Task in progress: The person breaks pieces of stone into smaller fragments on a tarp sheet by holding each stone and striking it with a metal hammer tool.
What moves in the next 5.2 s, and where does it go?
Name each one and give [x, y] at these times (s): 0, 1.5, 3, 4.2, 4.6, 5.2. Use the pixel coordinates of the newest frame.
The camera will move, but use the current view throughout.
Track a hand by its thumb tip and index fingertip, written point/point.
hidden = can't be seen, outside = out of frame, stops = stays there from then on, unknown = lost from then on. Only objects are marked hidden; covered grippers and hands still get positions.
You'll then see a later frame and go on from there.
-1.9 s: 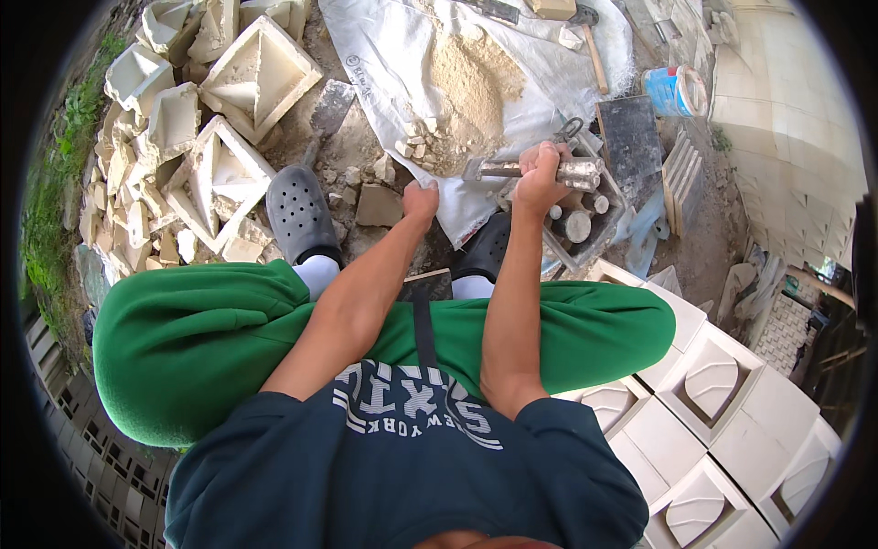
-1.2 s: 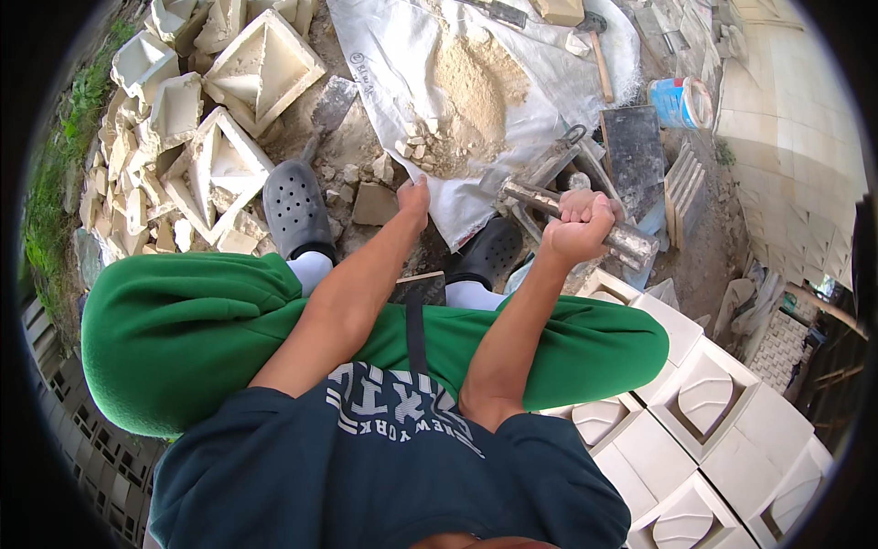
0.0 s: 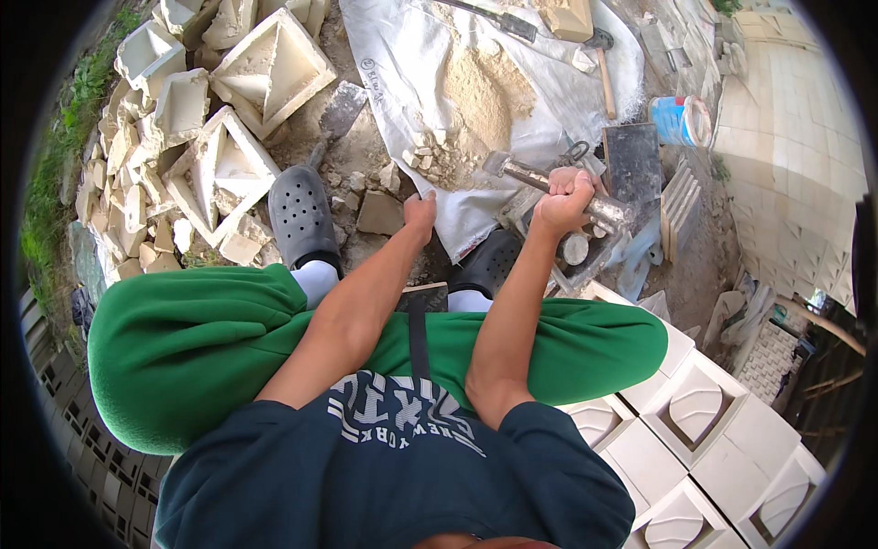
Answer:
metal pipe-handled hammer tool: [557, 188] [547, 179] [480, 116] [507, 122] [508, 119] [503, 133]
white woven tarp sheet: [483, 107] [484, 102] [599, 161] stops
left hand: [434, 192]/[432, 195] [428, 188]/[427, 190] [508, 99]/[490, 121] [537, 110]/[517, 134] [541, 104]/[518, 130] [526, 123]/[507, 141]
right hand: [585, 174]/[577, 193] [563, 157]/[559, 174] [654, 271]/[663, 249] [647, 284]/[659, 259] stops

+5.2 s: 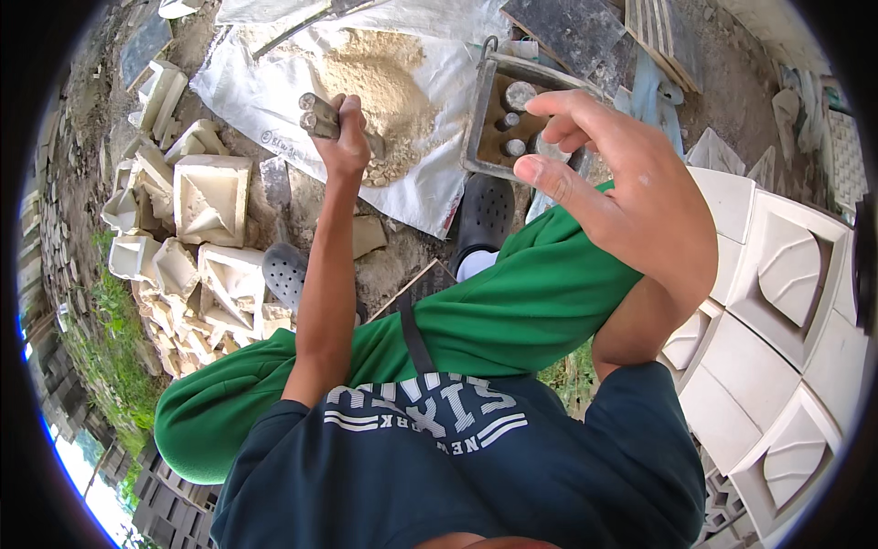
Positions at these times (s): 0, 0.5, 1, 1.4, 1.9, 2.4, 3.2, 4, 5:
metal pipe-handled hammer tool: [339, 126] [353, 115] [329, 120] [354, 107] [342, 116] [319, 103] [331, 119] [362, 114] [336, 130]
left hand: [350, 98]/[350, 127] [371, 96]/[369, 123] [354, 91]/[353, 118] [373, 88]/[374, 115] [363, 89]/[363, 119] [346, 79]/[347, 111] [351, 93]/[348, 121] [377, 86]/[376, 117] [350, 105]/[351, 131]
right hand: [532, 175]/[547, 114] [539, 167]/[553, 110] [553, 166]/[564, 116] [550, 166]/[562, 111] [553, 166]/[565, 113] [548, 169]/[565, 114] [537, 167]/[548, 115] [552, 167]/[563, 112] [543, 161]/[551, 105]

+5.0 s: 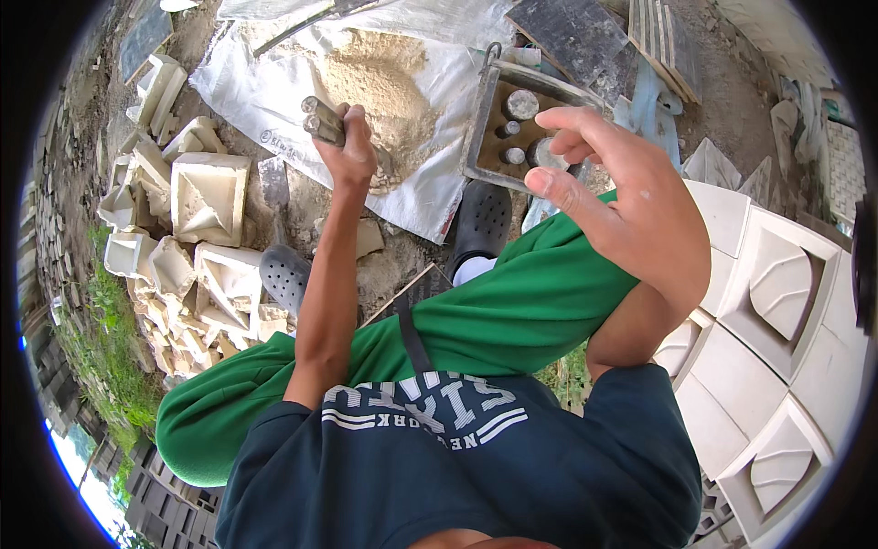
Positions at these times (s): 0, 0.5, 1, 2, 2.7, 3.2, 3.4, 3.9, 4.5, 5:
metal pipe-handled hammer tool: [340, 132] [332, 144] [318, 141] [314, 121] [341, 121] [337, 119] [321, 108] [350, 102] [436, 123] [396, 149]
white woven tarp sheet: [359, 97] [359, 97] [359, 97] [359, 97] [359, 97] [359, 97] [359, 97] [359, 97] [384, 88] [390, 85]
left hand: [355, 107]/[356, 133] [348, 115]/[354, 139] [339, 111]/[345, 141] [339, 88]/[345, 119] [356, 96]/[357, 122] [352, 90]/[350, 116] [347, 85]/[346, 114] [370, 108]/[366, 111] [372, 187]/[365, 199] [380, 181]/[377, 186]

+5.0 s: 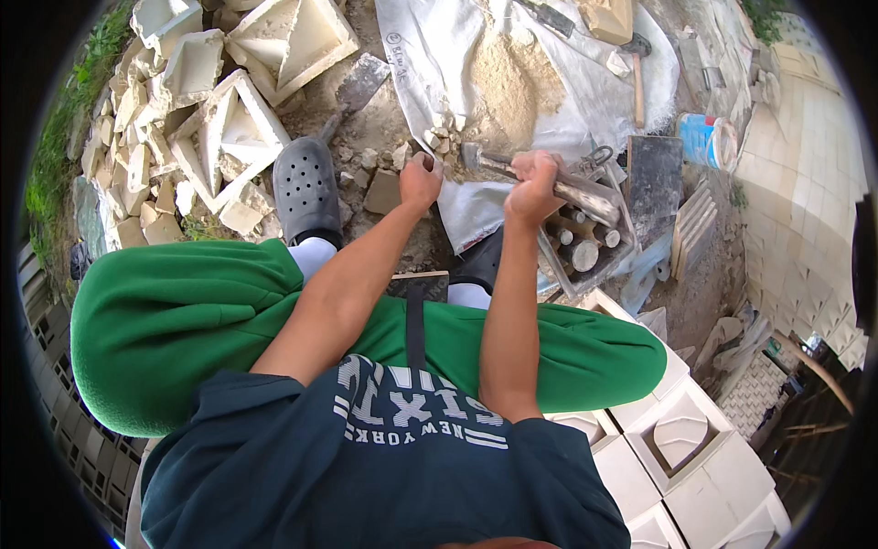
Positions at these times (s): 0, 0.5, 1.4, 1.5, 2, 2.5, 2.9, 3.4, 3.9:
metal pipe-handled hammer tool: [538, 178] [527, 175] [539, 158] [551, 172] [561, 188] [546, 179] [547, 183] [525, 177] [529, 174]
right hand: [550, 155]/[542, 172] [524, 152]/[516, 164] [544, 138]/[534, 153] [557, 142]/[546, 157] [552, 156]/[543, 174] [544, 147]/[535, 165] [543, 147]/[538, 167] [522, 150]/[515, 167] [525, 149]/[520, 167]

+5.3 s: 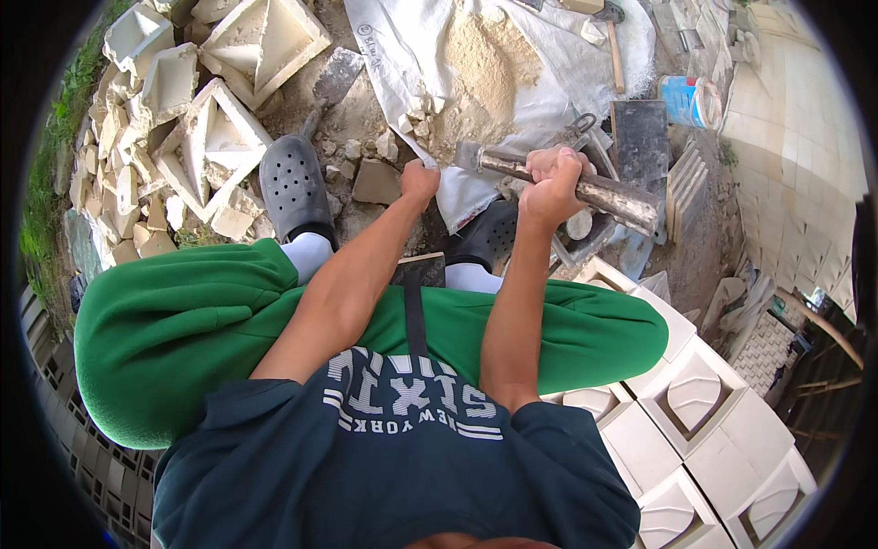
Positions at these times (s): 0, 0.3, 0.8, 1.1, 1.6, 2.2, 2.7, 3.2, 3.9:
metal pipe-handled hammer tool: [556, 178] [540, 166] [556, 169] [527, 149] [543, 166] [517, 159] [521, 145] [549, 162] [524, 155]
right hand: [558, 148]/[551, 166] [546, 135]/[541, 152] [548, 136]/[542, 157] [528, 124]/[522, 141] [534, 134]/[527, 149] [519, 130]/[516, 149] [523, 123]/[518, 140] [548, 130]/[541, 146] [538, 131]/[529, 150]

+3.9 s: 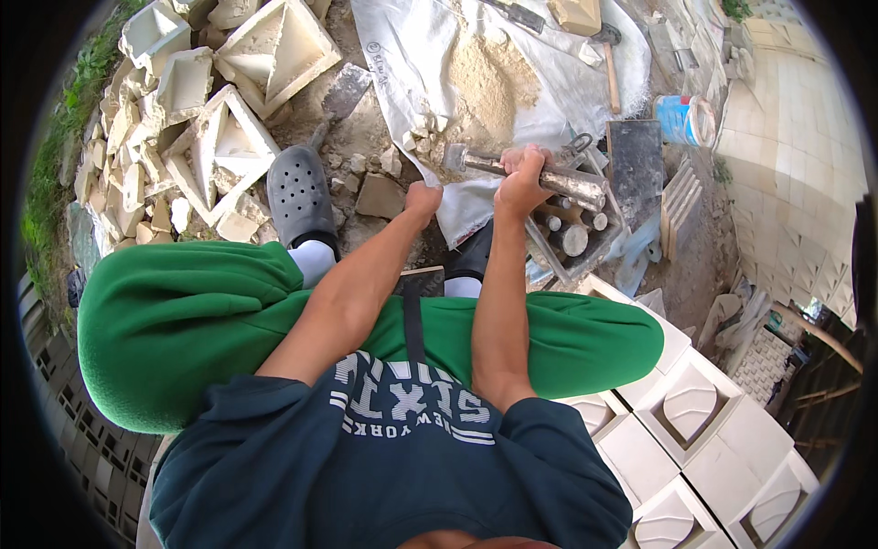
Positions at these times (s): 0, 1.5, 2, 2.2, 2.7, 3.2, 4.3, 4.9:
metal pipe-handled hammer tool: [524, 170] [534, 170] [542, 182] [508, 162] [507, 164] [522, 174] [510, 158] [524, 162]
left hand: [439, 188]/[434, 192] [420, 162]/[413, 156] [418, 162]/[414, 154] [416, 163]/[412, 155] [416, 166]/[413, 161] [416, 163]/[414, 158] [427, 173]/[421, 170] [416, 156]/[410, 149]
right hand: [537, 148]/[529, 165] [542, 141]/[545, 170] [536, 152]/[537, 176] [512, 137]/[508, 157] [508, 139]/[509, 160] [519, 142]/[517, 164] [510, 136]/[510, 155] [528, 133]/[528, 156]

